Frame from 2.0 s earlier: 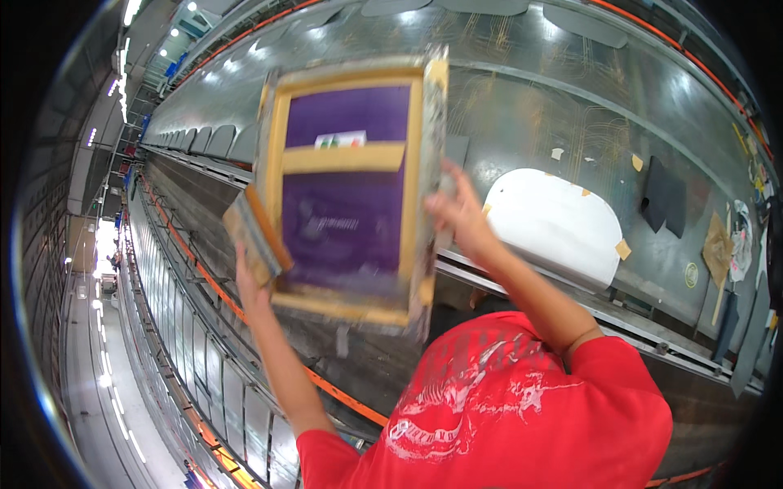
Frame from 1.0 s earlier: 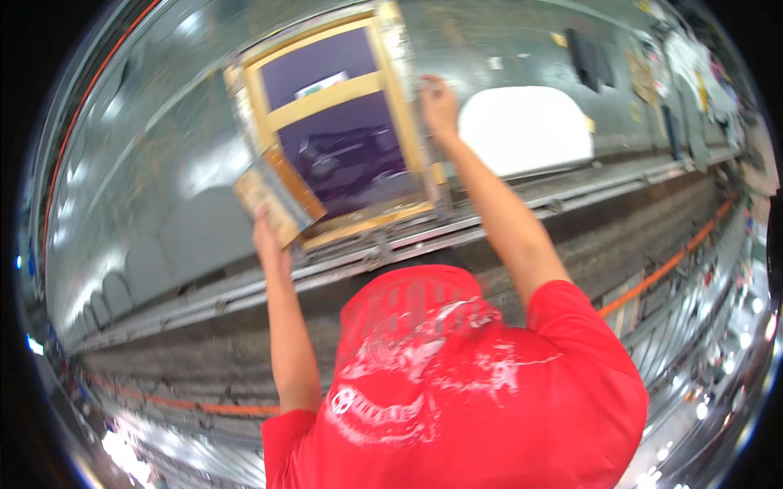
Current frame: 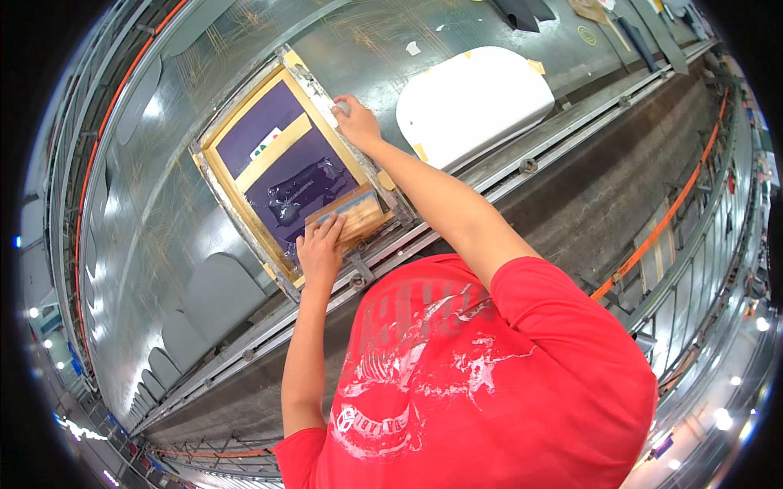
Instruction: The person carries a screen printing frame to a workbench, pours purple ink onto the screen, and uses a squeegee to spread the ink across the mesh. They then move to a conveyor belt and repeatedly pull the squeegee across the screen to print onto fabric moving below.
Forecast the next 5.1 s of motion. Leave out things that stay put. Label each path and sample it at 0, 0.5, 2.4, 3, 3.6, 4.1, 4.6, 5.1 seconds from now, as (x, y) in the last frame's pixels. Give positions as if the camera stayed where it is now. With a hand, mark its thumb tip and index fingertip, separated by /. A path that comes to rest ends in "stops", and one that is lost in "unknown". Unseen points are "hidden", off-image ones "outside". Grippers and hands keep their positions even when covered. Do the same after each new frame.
wooden squeegee: (347, 216) (290, 245) (260, 225) (316, 196) (345, 264) (280, 259) (339, 264) (284, 221)
left hand: (336, 245)/(342, 217) (291, 270)/(281, 258) (279, 241)/(263, 236) (300, 217)/(307, 192) (341, 295)/(341, 269) (288, 271)/(284, 261) (343, 275)/(338, 271) (293, 254)/(279, 236)

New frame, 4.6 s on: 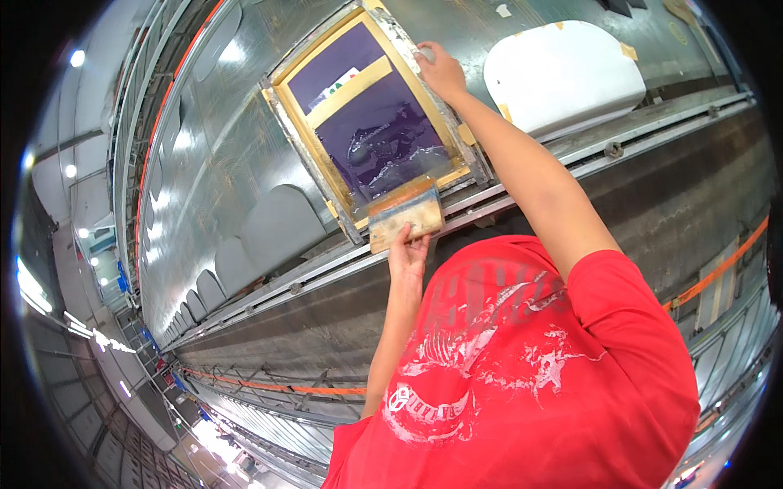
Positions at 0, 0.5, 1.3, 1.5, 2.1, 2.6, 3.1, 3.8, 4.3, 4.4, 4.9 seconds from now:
wooden squeegee: (405, 214) (354, 159) (369, 171) (347, 188) (397, 139) (346, 181) (401, 201) (386, 149) (383, 144) (395, 167) (384, 139)
left hand: (407, 225)/(404, 221) (358, 194)/(346, 173) (360, 199)/(357, 177) (351, 210)/(339, 196) (401, 154)/(394, 149) (358, 193)/(343, 191) (393, 226)/(393, 200) (376, 166)/(381, 149) (372, 161)/(378, 143) (381, 179)/(387, 160) (373, 153)/(379, 136)
right hand: (414, 56)/(418, 49) (420, 56)/(424, 48) (420, 52)/(425, 47) (419, 52)/(422, 46) (417, 52)/(420, 48) (421, 52)/(423, 50) (425, 53)/(425, 53) (428, 56)/(430, 56) stops

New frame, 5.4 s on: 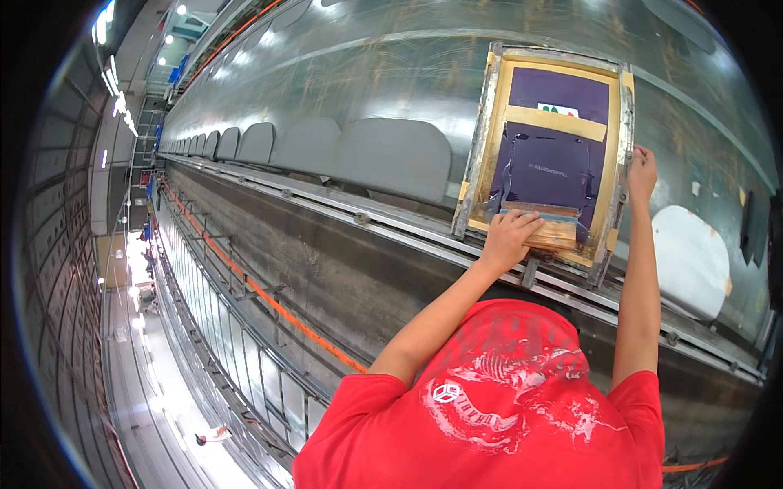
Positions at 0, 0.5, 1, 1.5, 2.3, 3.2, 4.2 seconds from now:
screen printing frame with purple mesh: (549, 154) (445, 129) (446, 127) (446, 126) (449, 124) (448, 121) (361, 117)
wooden squeegee: (540, 226) (428, 192) (420, 196) (432, 157) (431, 165) (422, 185) (340, 148)
left hand: (520, 242)/(537, 218) (418, 207)/(429, 185) (408, 203)/(423, 188) (420, 160)/(434, 152) (419, 166)/(433, 159) (405, 199)/(420, 178) (330, 153)/(339, 144)
right hand: (634, 149)/(631, 147) (530, 120)/(530, 120) (530, 118)/(531, 119) (531, 120)/(532, 122) (530, 119)/(532, 122) (525, 104)/(528, 105) (418, 102)/(424, 103)

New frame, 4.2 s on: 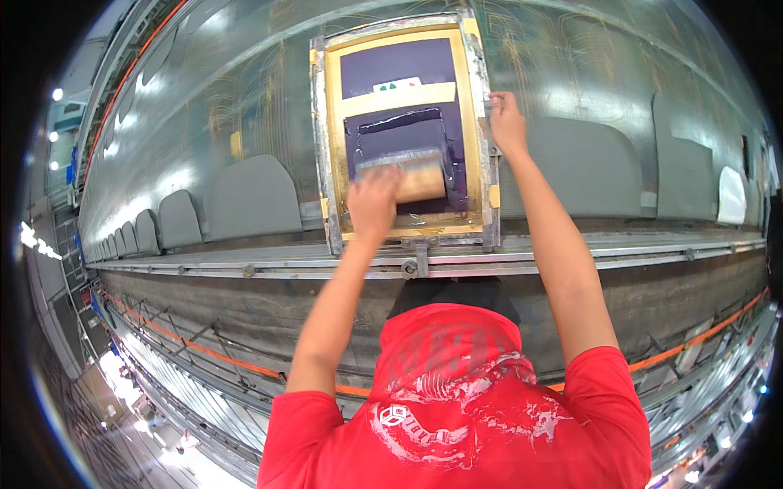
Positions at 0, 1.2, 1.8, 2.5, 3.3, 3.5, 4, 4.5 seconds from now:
screen printing frame with purple mesh: (403, 127) (403, 125) (403, 128) (278, 149) (283, 148) stops
wooden squeegee: (403, 178) (402, 188) (410, 198) (282, 218) (268, 154) (279, 201) stops
left hand: (388, 190)/(401, 174) (386, 196)/(404, 178) (397, 212)/(410, 192) (276, 233)/(277, 210) (260, 167)/(266, 151) (271, 207)/(276, 191) (271, 204)/(276, 187) (277, 213)/(282, 197)
right hand: (494, 99)/(494, 98) (496, 100)/(496, 99) (497, 97)/(496, 95) (339, 106)/(342, 103) (344, 105)/(349, 103) (348, 105)/(354, 104) (346, 105)/(352, 103) (352, 102)/(356, 98)

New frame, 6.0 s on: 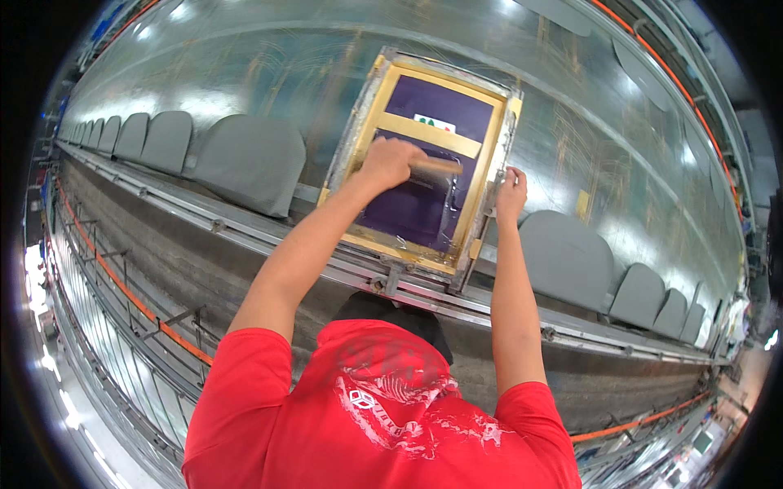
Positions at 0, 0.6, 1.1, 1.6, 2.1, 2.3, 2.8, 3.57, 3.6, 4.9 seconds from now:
wooden squeegee: (422, 163) (411, 215) (408, 212) (411, 202) (410, 225) (405, 233) (399, 221) (422, 158) (420, 155) (418, 166)
left hand: (404, 166)/(420, 160) (397, 217)/(414, 206) (394, 211)/(412, 200) (395, 201)/(413, 192) (390, 228)/(410, 217) (386, 238)/(405, 223) (383, 226)/(399, 214) (402, 162)/(419, 158) (402, 158)/(419, 154) (400, 171)/(417, 164)
right hand: (509, 170)/(507, 168) (511, 175)/(508, 175) (512, 175)/(510, 174) (512, 174)/(511, 173) (517, 173)/(513, 171) (528, 166)/(520, 162) (514, 172)/(507, 168) (507, 170)/(501, 167) stops

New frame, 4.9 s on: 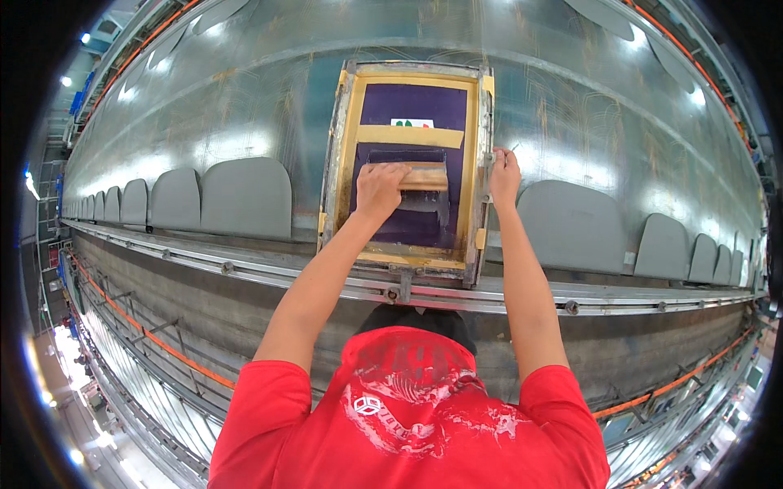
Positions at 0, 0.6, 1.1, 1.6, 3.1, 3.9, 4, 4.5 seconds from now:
screen printing frame with purple mesh: (409, 164) (403, 165) (415, 158) (406, 158) (407, 163) (400, 153) (381, 148) (291, 150)
wooden squeegee: (409, 176) (403, 200) (409, 238) (402, 238) (400, 218) (389, 234) (374, 232) (272, 219)
left hand: (393, 186)/(407, 174) (388, 207)/(403, 195) (395, 250)/(408, 232) (388, 250)/(403, 230) (385, 216)/(402, 203) (373, 245)/(388, 226) (358, 244)/(370, 225) (265, 231)/(273, 213)
right hand: (501, 153)/(496, 152) (496, 150)/(492, 149) (507, 145)/(502, 143) (498, 154)/(492, 151) (500, 155)/(495, 154) (497, 140)/(492, 139) (478, 135)/(474, 134) (375, 130)/(376, 130)

